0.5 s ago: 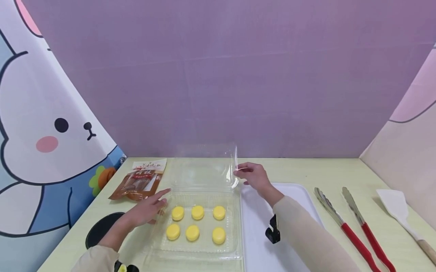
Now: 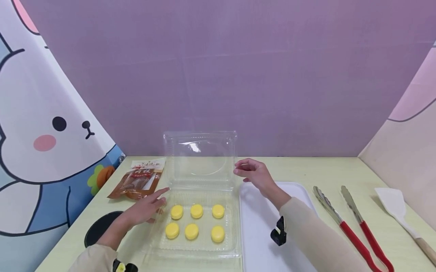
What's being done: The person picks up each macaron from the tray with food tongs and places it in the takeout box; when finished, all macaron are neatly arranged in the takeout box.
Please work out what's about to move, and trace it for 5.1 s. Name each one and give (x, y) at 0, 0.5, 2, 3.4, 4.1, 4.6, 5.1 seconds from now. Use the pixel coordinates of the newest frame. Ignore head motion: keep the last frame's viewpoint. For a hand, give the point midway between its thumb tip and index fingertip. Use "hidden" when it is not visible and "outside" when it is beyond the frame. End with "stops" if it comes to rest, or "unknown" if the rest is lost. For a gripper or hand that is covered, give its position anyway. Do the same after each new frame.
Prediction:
clear plastic takeout box's hinged lid: (201, 159) (201, 160) (196, 211) stops
right hand: (233, 168) (235, 170) (241, 201) (234, 205) (234, 234) (234, 242) (234, 242)

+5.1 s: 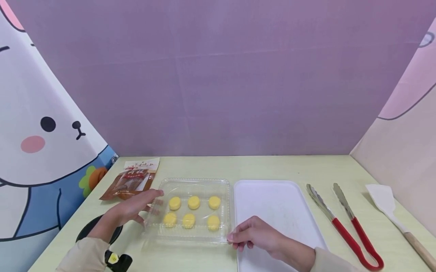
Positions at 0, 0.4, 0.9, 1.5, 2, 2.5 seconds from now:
left hand: (160, 193) (155, 200) (146, 224) (144, 235) (143, 234) unknown

